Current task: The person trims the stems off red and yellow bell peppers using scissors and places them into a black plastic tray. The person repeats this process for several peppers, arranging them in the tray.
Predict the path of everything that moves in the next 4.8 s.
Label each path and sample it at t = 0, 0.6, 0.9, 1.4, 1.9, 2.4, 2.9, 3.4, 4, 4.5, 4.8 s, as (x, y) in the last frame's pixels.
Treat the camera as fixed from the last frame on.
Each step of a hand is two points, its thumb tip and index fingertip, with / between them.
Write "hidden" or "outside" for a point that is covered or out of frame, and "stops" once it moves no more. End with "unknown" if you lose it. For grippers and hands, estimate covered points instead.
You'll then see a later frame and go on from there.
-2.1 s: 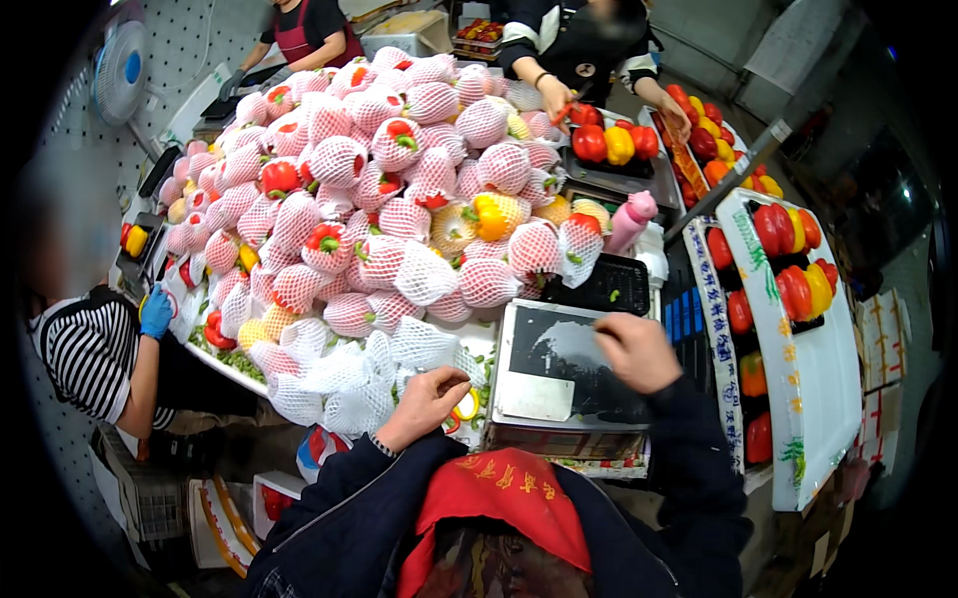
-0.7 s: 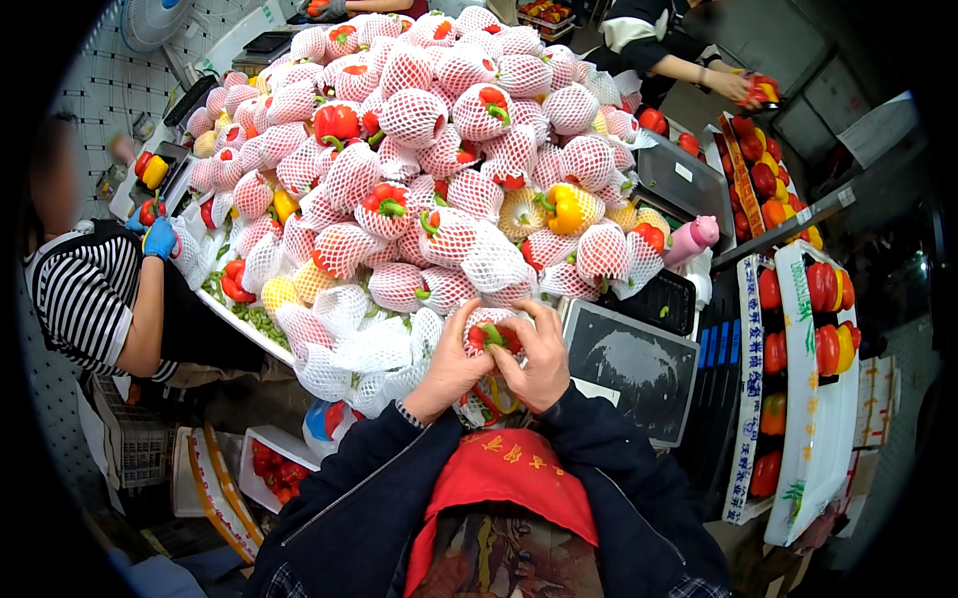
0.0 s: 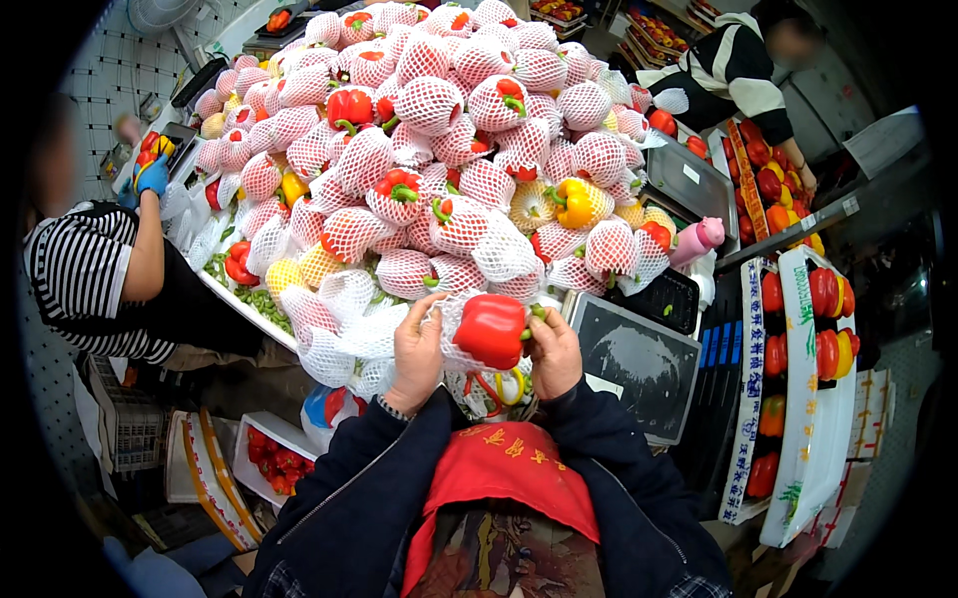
deep red bell pepper: (491, 330) (472, 345) (434, 339) (413, 324) (434, 332) (431, 331) (505, 362) (548, 361) (650, 352) stops
orange-red bell pepper: (609, 248) (609, 248) (609, 248) (609, 248) (609, 248) (609, 248) (609, 248) (609, 248) (611, 243) (587, 287) (536, 328)
white foam net sleeve: (452, 326) (460, 371) (460, 371) (460, 371) (460, 371) (460, 371) hidden hidden hidden hidden hidden
white foam net sleeve: (609, 245) (609, 245) (609, 245) (609, 245) (609, 245) (609, 245) (609, 245) (609, 245) (612, 241) (591, 284) (541, 312)
left hand: (435, 312)/(443, 298) (440, 338)/(456, 310) (428, 330)/(430, 317) (388, 312)/(407, 304) (424, 328)/(420, 311) (430, 329)/(417, 309) (511, 388)/(507, 321) (544, 384)/(557, 324) (616, 278)/(627, 230) (588, 272)/(589, 252) (527, 300)/(534, 284)
right hand: (528, 324)/(525, 319) (515, 338)/(499, 338) (483, 388)/(494, 359) (492, 401)/(492, 381) (476, 401)/(488, 376) (475, 389)/(499, 370) (527, 351)/(512, 334) (533, 384)/(570, 328) (640, 362)/(681, 336) (612, 339)/(640, 304) (558, 329)/(567, 302)

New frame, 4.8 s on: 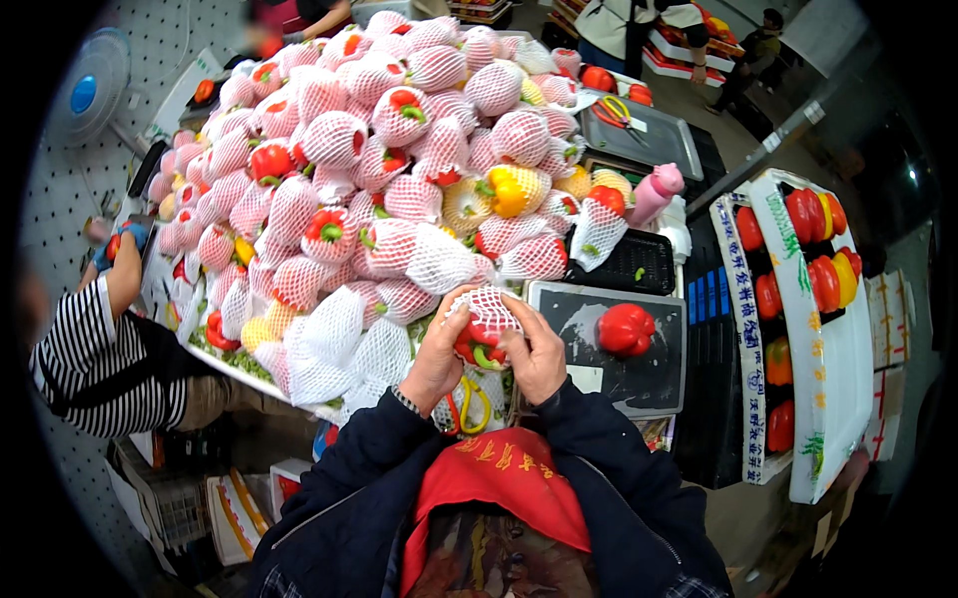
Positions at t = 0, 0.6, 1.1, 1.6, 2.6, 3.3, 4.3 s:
orange-red bell pepper: (485, 332) (440, 359) (452, 375) (456, 370) (389, 348) (395, 351) (461, 371)
scissors with red and yellow handles: (465, 404) (465, 404) (465, 404) (465, 404) (466, 384) (462, 391) (456, 383)
white foam net sleeve: (488, 314) (473, 339) (457, 326) (457, 326) (457, 326) (457, 326) hidden
left hand: (467, 307)/(477, 286) (399, 329)/(438, 320) (411, 344)/(431, 343) (424, 384)/(416, 337) (352, 345)/(379, 329) (376, 353)/(371, 337) (471, 407)/(437, 330)
right hand: (504, 330)/(511, 298) (484, 335)/(488, 321) (483, 335)/(447, 339) (497, 332)/(448, 343) (466, 397)/(483, 370) (452, 414)/(460, 387) (493, 355)/(466, 338)

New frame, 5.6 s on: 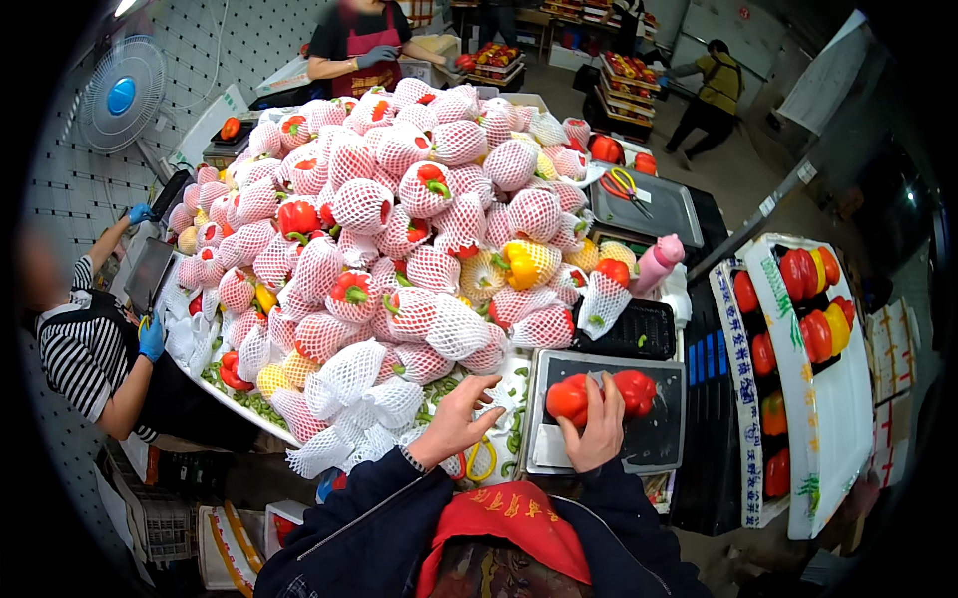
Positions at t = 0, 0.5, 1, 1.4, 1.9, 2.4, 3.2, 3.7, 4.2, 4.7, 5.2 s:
yellow bell pepper: (522, 265) (522, 265) (521, 267) (513, 348) (482, 404) (467, 439) (459, 440) (413, 434) (405, 421) (409, 423) (417, 439)
white foam net sleeve: hidden hidden hidden hidden hidden hidden hidden (463, 424) (467, 420) (400, 425) (472, 392)
left hand: (502, 412)/(500, 380) (499, 298)/(501, 280) (515, 274)/(508, 260) (498, 361)/(483, 351) (477, 443)/(439, 377) (476, 475)/(452, 401) (422, 419)/(460, 419) (373, 423)/(421, 414) (369, 411)/(413, 406) (385, 418)/(418, 404) (370, 423)/(429, 413)
right hand: (563, 421)/(590, 379) (568, 426)/(582, 395) (586, 435)/(591, 415) (529, 411)/(564, 358) (519, 378)/(488, 373) (490, 393)/(465, 397) (476, 408)/(462, 402) (475, 429)/(477, 418) (478, 450)/(473, 420) (430, 451)/(405, 424) (493, 406)/(489, 375)

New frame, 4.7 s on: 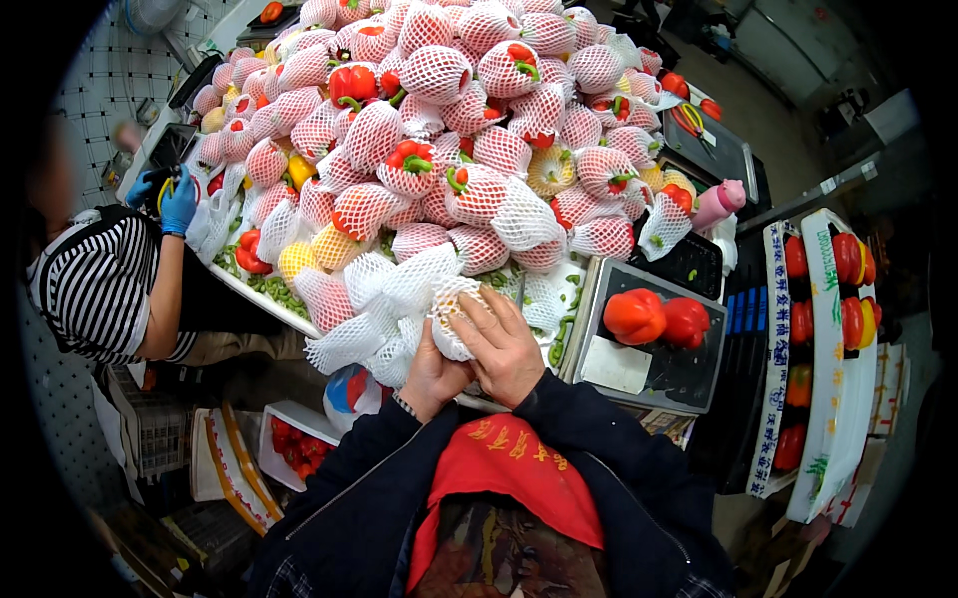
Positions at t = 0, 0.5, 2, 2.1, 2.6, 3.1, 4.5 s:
yellow bell pepper: (454, 317) (464, 335) (444, 335) (442, 335) (445, 328) (518, 337) (677, 362)
scissors with red and yellow handles: (509, 372) (509, 372) (512, 372) (513, 372) (506, 354) hidden (517, 341)
white foam net sleeve: (457, 314) (532, 289) (537, 296) stops
left hand: (426, 310)/(461, 298) (412, 313)/(474, 310) (424, 311)/(449, 304) (422, 310)/(448, 305) (425, 316)/(439, 298) (533, 384)/(518, 291) (554, 352)/(562, 320)
right hand: (478, 350)/(459, 315) (547, 310)/(550, 275) (504, 402)/(513, 358) (503, 401)/(513, 358) (500, 370)/(518, 341) (556, 311)/(527, 302) (680, 372)/(718, 344)

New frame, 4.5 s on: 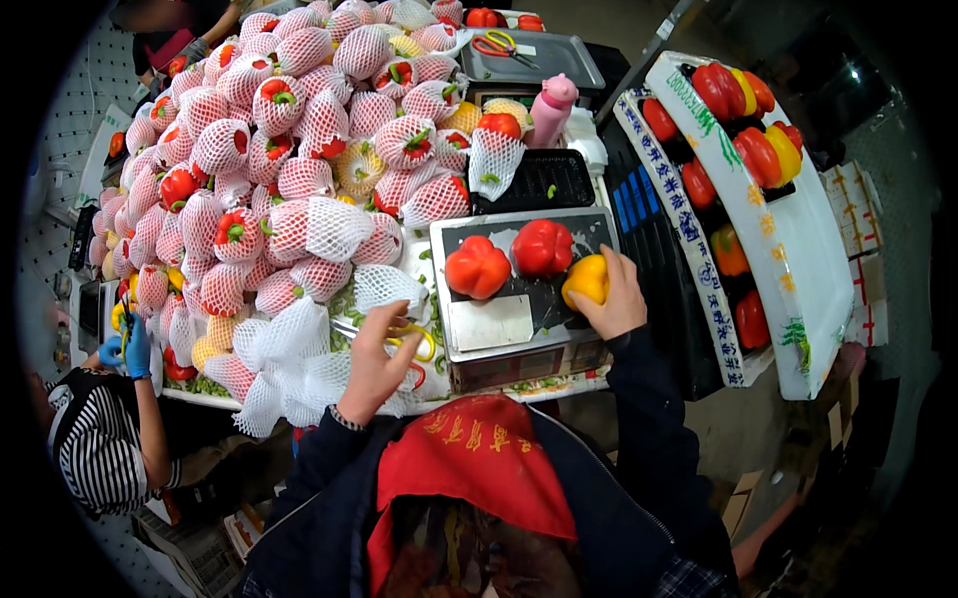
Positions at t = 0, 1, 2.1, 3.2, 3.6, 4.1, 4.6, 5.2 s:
black plastic tray: (536, 179) (536, 179) (536, 189) (533, 187) (531, 187) (521, 174) (426, 276) (340, 283)
left hand: (417, 338)/(408, 306) (407, 353)/(401, 349) (405, 349)/(402, 346) (404, 347)/(402, 345) (403, 348)/(401, 345) (404, 345)/(401, 342) (348, 304)/(379, 285) (306, 348)/(293, 314)
right hand: (575, 298)/(606, 249) (598, 265)/(601, 243) (553, 220)/(544, 213) (546, 215)/(546, 211) (548, 214)/(545, 212) (557, 155)/(555, 149) (479, 304)/(468, 290) (467, 290)/(466, 238)

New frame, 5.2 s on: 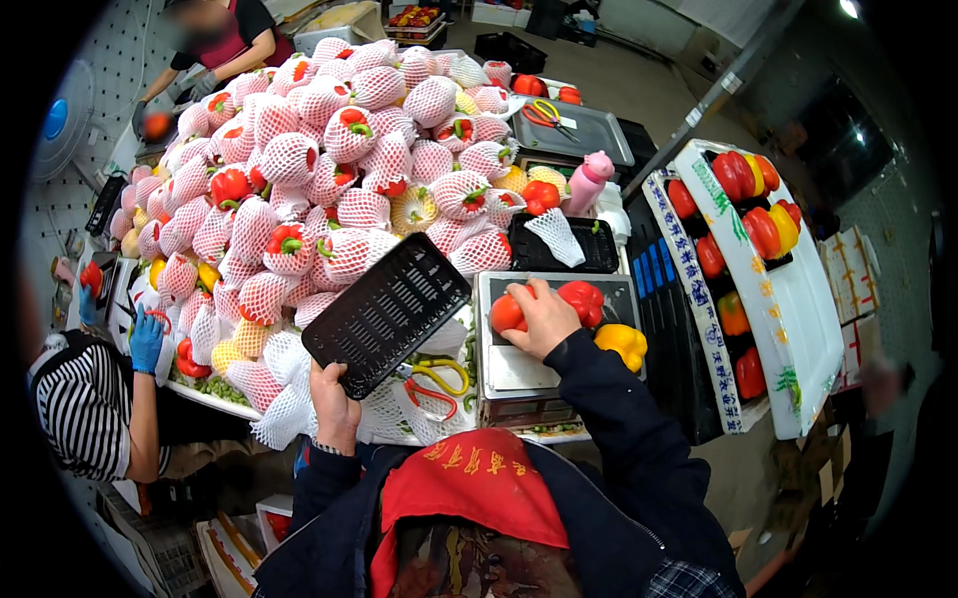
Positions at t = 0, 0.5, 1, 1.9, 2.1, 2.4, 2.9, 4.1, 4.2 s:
deep red bell pepper: (582, 303) (582, 303) (582, 303) (582, 303) (582, 303) (582, 303) (582, 303) (530, 328) (530, 328)
orange-red bell pepper: (512, 312) (379, 355) (368, 370) (410, 353) (403, 353) (408, 367) (424, 373) stops
yellow bell pepper: (621, 347) (621, 347) (621, 347) (621, 347) (611, 347) (599, 361) (480, 337) (482, 351) (482, 351)
black plastic tray: (386, 314) (438, 348) (408, 322) (461, 318) (454, 318) (458, 331) (476, 336) stops
left hand: (343, 369)/(334, 335) (350, 365)/(373, 352) (367, 386)/(362, 351) (389, 358)/(398, 333) (382, 358)/(388, 335) (393, 374)/(396, 347) (403, 377)/(418, 350) stops
right hand: (506, 335)/(512, 289) (400, 403)/(372, 356) (389, 408)/(355, 366) (521, 358)/(525, 322) (597, 362)/(619, 320) (594, 377)/(614, 335) (485, 382)/(490, 337) (528, 345)/(548, 308) (527, 344)/(548, 305)

